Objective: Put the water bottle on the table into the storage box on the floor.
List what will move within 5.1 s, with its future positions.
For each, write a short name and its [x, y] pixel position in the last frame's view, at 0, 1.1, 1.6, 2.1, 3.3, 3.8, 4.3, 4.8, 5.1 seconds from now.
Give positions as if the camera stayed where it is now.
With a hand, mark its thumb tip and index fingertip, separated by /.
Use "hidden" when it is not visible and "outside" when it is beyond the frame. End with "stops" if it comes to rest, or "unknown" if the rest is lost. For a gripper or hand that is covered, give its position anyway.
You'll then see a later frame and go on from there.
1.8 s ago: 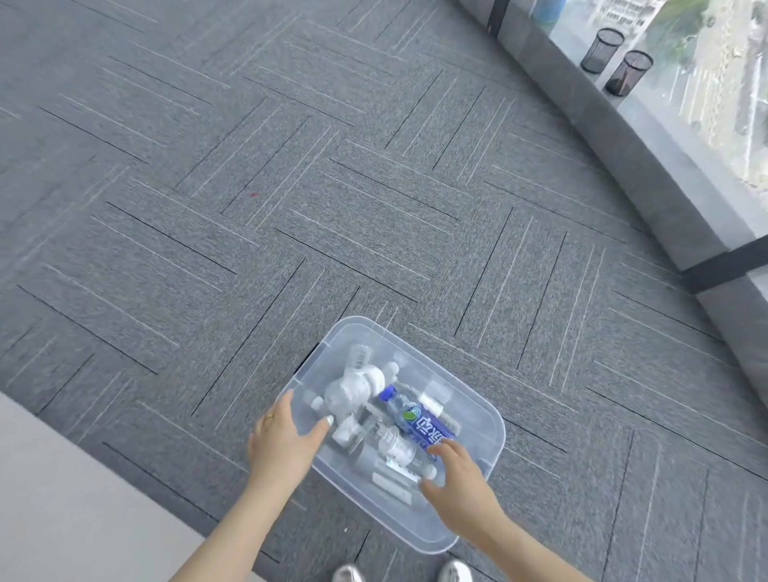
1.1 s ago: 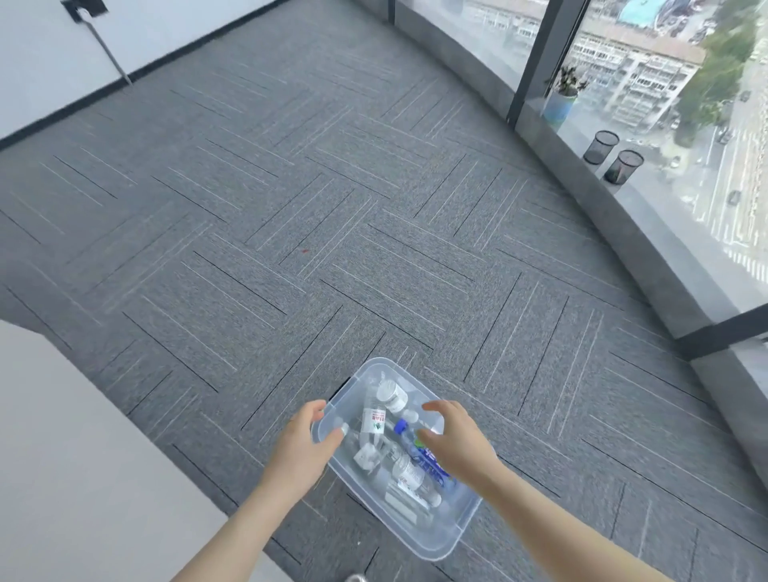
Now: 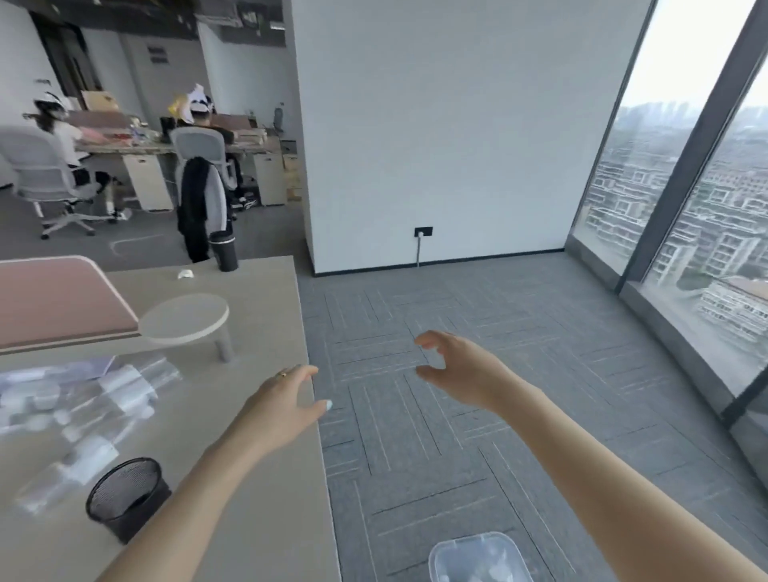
clear bottle with white label: hidden [19, 404] [19, 404] [19, 404] [6, 435] outside [10, 443] outside outside
left hand: [328, 393]/[320, 363] outside outside outside outside outside outside outside outside
right hand: [415, 362]/[412, 333] outside/[14, 422] outside/[1, 424] outside outside/[10, 403] outside outside/[27, 415] outside outside

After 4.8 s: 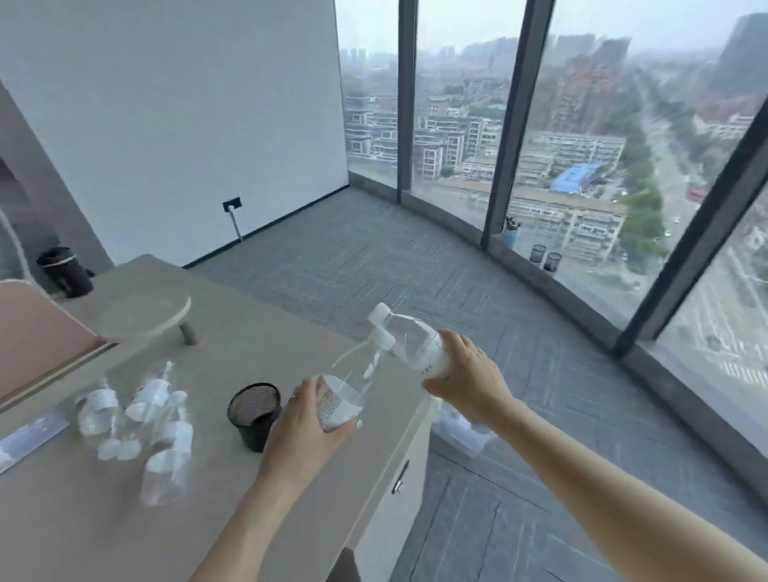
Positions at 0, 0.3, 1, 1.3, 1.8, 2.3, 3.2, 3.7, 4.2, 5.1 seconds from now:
clear bottle with white label: [340, 400] [458, 376] [481, 300] [483, 290] [485, 280] [449, 299] [430, 367] [443, 368] [447, 354] hidden
clear bottle with white label: [427, 354] [546, 354] [569, 313] [555, 295] [529, 283] [499, 309] [470, 395] [468, 389] [466, 375] hidden
left hand: [356, 416]/[327, 377] [472, 397]/[442, 351] [490, 309]/[473, 289] [492, 297]/[475, 282] [494, 283]/[475, 277] [458, 302]/[441, 299] [435, 363]/[422, 367] [438, 366]/[426, 363] [434, 350]/[426, 348] [420, 290]/[406, 284]
right hand: [427, 378]/[435, 332] [540, 376]/[555, 332] [561, 327]/[579, 305] [550, 306]/[560, 288] [528, 292]/[532, 277] [499, 316]/[503, 305] [477, 400]/[478, 392] [468, 396]/[472, 389] [467, 373]/[470, 365] [458, 278]/[451, 263]

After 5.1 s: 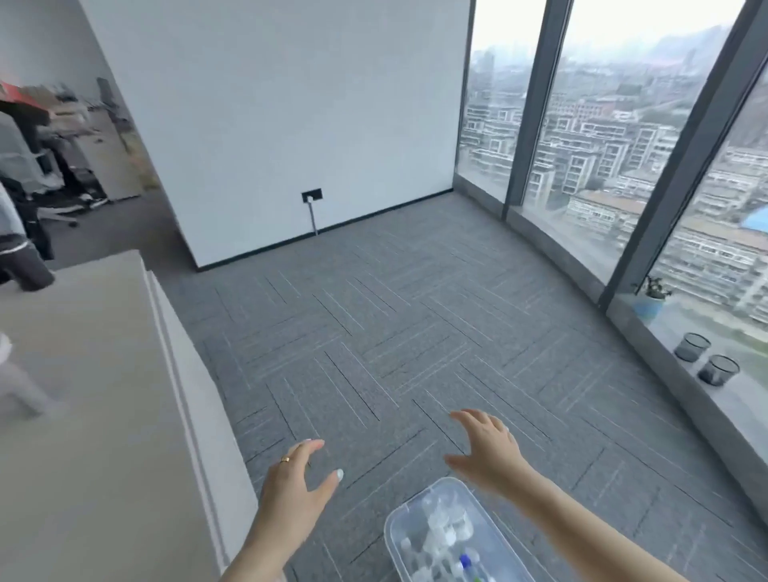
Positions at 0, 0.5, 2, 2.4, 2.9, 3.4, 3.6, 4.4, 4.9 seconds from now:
left hand: [337, 466]/[325, 437] outside outside outside outside outside outside outside outside
right hand: [443, 450]/[447, 403] [225, 402]/[238, 347] outside outside outside outside outside outside outside

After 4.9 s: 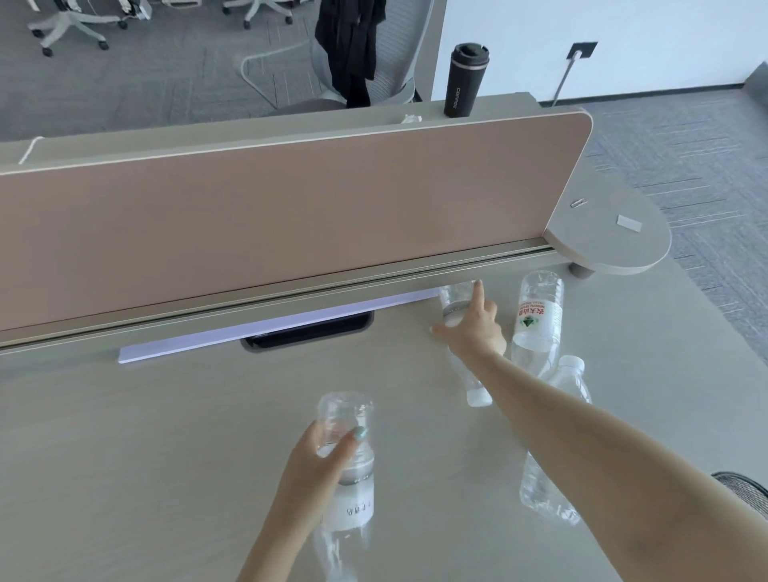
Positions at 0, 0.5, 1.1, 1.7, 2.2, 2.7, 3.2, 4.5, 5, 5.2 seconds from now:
clear bottle with white label: [346, 492] [375, 471] outside outside outside outside outside [711, 496] [734, 528] [734, 528]
clear bottle with white label: [466, 338] [477, 394] outside hidden hidden outside outside outside stops
left hand: [359, 434]/[356, 423] [351, 433]/[385, 429] outside unknown
right hand: [435, 328]/[479, 282] [454, 393]/[496, 327] outside unknown

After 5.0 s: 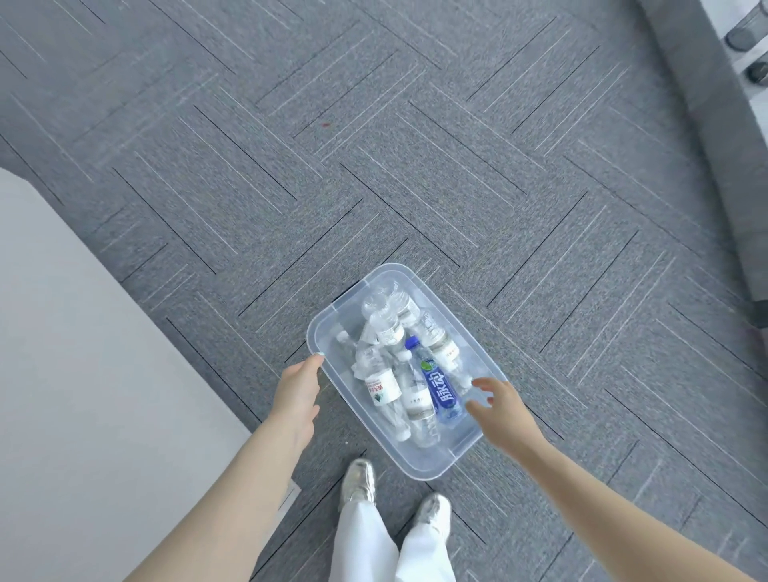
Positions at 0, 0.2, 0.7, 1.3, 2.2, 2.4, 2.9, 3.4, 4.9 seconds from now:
left hand: [322, 355]/[316, 362] [322, 348]/[319, 349] outside unknown
right hand: [467, 400]/[473, 379] [466, 391]/[470, 369] [449, 359]/[435, 295] unknown

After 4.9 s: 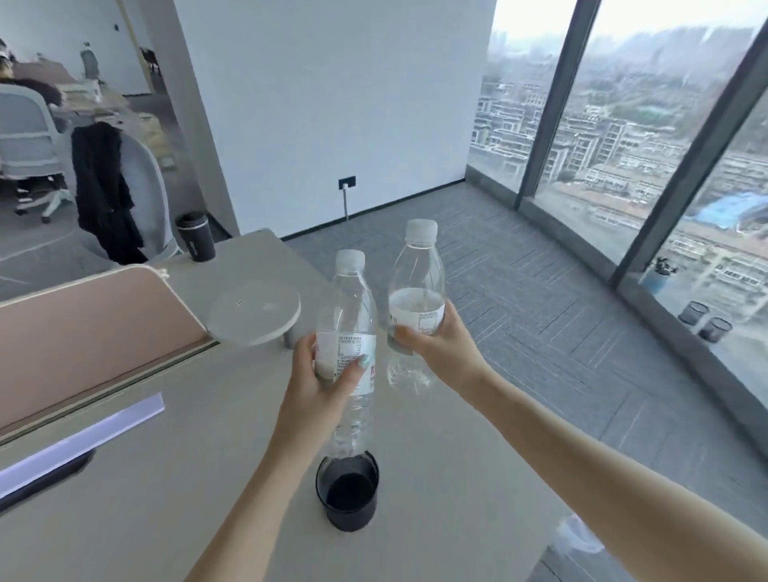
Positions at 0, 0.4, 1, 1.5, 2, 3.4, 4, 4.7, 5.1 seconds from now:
clear bottle with white and red label: [347, 356] [637, 357] outside [757, 345] [663, 343] [549, 422] stops
clear bottle with red and green logo: [415, 310] outside outside outside outside [636, 447] [617, 477] [588, 476] [588, 476]
left hand: [366, 356]/[341, 333] [661, 361]/[631, 332] outside outside/[743, 329] [679, 342]/[651, 329] [537, 434]/[516, 408] [544, 442]/[534, 425] [561, 449]/[555, 434] [590, 420]/[588, 409]
right hand: [396, 337]/[410, 332] [752, 350]/outside outside outside [767, 375]/outside [624, 439]/[629, 442] [608, 468]/[618, 471] [608, 481]/[625, 476] [666, 475]/[680, 476]

